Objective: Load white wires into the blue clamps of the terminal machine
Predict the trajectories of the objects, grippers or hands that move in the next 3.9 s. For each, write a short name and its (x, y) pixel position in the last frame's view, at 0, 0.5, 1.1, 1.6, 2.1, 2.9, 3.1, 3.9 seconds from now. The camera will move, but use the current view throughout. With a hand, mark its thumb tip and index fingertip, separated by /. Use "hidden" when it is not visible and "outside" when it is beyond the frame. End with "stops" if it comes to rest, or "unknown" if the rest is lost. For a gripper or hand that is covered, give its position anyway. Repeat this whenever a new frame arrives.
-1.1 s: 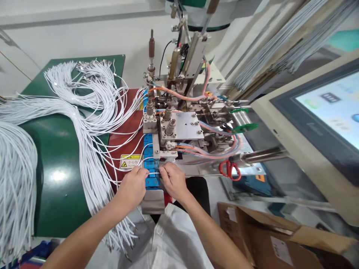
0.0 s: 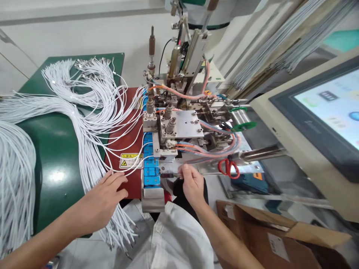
white wire: hidden hidden (151, 214) (165, 184) (163, 182) (162, 180) stops
left hand: (116, 197)/(125, 199) (119, 197)/(121, 201) (143, 202)/(143, 201) (163, 187)/(165, 183) (161, 186)/(165, 181) (160, 182)/(164, 181) (160, 182)/(163, 185) (157, 184)/(160, 187)
right hand: (185, 164)/(180, 175) (184, 171)/(181, 183) (188, 180)/(180, 191) (174, 180)/(168, 182) (170, 180)/(166, 182) (169, 179)/(165, 181) (166, 180)/(163, 182) (166, 180)/(162, 185)

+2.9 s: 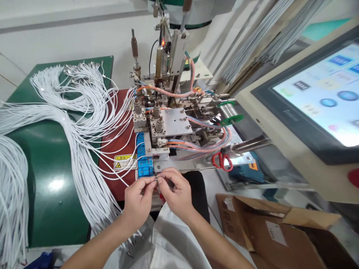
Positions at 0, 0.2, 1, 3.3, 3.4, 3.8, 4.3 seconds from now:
white wire: (155, 179) (153, 180) (152, 180) (149, 171) stops
left hand: (153, 182)/(157, 180) (153, 181)/(157, 184) (151, 184)/(154, 186) (136, 176)/(147, 169) (136, 178)/(150, 169) (136, 178)/(148, 172) (137, 178)/(148, 172)
right hand: (161, 177)/(158, 180) (158, 179)/(155, 182) (158, 179)/(155, 184) (157, 171)/(158, 176) unknown

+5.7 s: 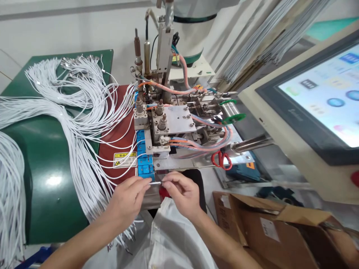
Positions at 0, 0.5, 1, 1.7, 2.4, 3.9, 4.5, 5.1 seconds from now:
white wire: (154, 183) (155, 176) (154, 175) (151, 175) stops
left hand: (148, 186)/(153, 181) (154, 179)/(157, 179) (152, 179)/(156, 176) stops
right hand: (167, 180)/(162, 182) (165, 174)/(159, 174) (163, 172)/(159, 174) (156, 175)/(154, 179) stops

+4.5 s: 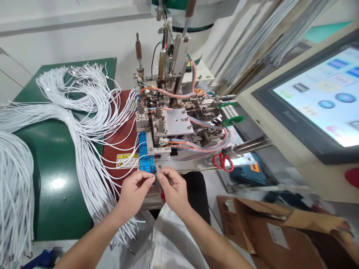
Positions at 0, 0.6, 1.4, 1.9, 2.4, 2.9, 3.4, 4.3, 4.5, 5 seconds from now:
white wire: (154, 177) (154, 177) (152, 185) (149, 178) (150, 178) (151, 178) (152, 177) (149, 170) stops
left hand: (153, 178)/(155, 179) (152, 179)/(153, 179) (150, 187)/(151, 191) (152, 179)/(149, 179) (151, 180)/(151, 179) (149, 180)/(152, 181) (150, 179)/(153, 179) (141, 172)/(146, 171) stops
right hand: (159, 174)/(158, 178) (158, 176)/(157, 180) (157, 184)/(155, 190) (155, 177)/(152, 178) (154, 176)/(154, 181) (154, 175)/(155, 180) (156, 174)/(155, 179) (160, 170)/(158, 173) (160, 170)/(158, 174) (157, 165)/(158, 172)

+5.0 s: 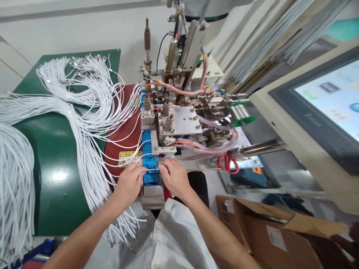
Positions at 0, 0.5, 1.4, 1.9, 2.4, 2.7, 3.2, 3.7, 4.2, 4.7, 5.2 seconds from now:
white wire: (151, 170) (152, 170) (140, 159) stops
white wire: hidden hidden (153, 189) (151, 200) (159, 187) (160, 185) (158, 180) (157, 179) stops
left hand: (144, 171)/(149, 170) (143, 174)/(149, 171) (144, 187)/(147, 185) (138, 197)/(141, 204) (152, 189)/(159, 182) (160, 188)/(162, 186) (156, 182)/(159, 182) (154, 180)/(157, 181) (155, 180)/(157, 178) (155, 181)/(157, 180) (154, 180)/(154, 181)
right hand: (161, 165)/(162, 172) (162, 164)/(164, 175) (181, 176)/(168, 180) (166, 197)/(163, 202) (170, 190)/(166, 188) (167, 185)/(161, 189) (165, 180)/(162, 182) (162, 178)/(159, 180) (163, 178)/(160, 182) (162, 178)/(160, 182) (159, 176)/(157, 181)

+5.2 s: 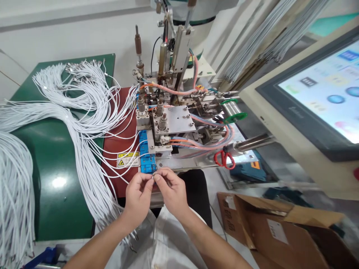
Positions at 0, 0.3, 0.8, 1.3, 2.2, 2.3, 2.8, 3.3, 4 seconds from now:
white wire: (153, 176) (153, 177) (152, 177) (152, 182) (152, 176) (152, 176) (149, 169) (149, 169) (137, 159)
left hand: (152, 179)/(152, 179) (152, 179)/(153, 180) (151, 179)/(152, 180) (149, 184)/(153, 188) (153, 178)/(152, 170) (152, 176)/(150, 169) (142, 171)/(147, 171) (142, 170)/(148, 170) (133, 200)/(134, 201)
right hand: (156, 175)/(154, 179) (157, 175)/(155, 179) (156, 175)/(154, 180) (157, 181)/(154, 185) (157, 174)/(156, 179) (159, 175)/(157, 178) (161, 168)/(160, 172) (157, 163)/(159, 171) (178, 158)/(174, 168)

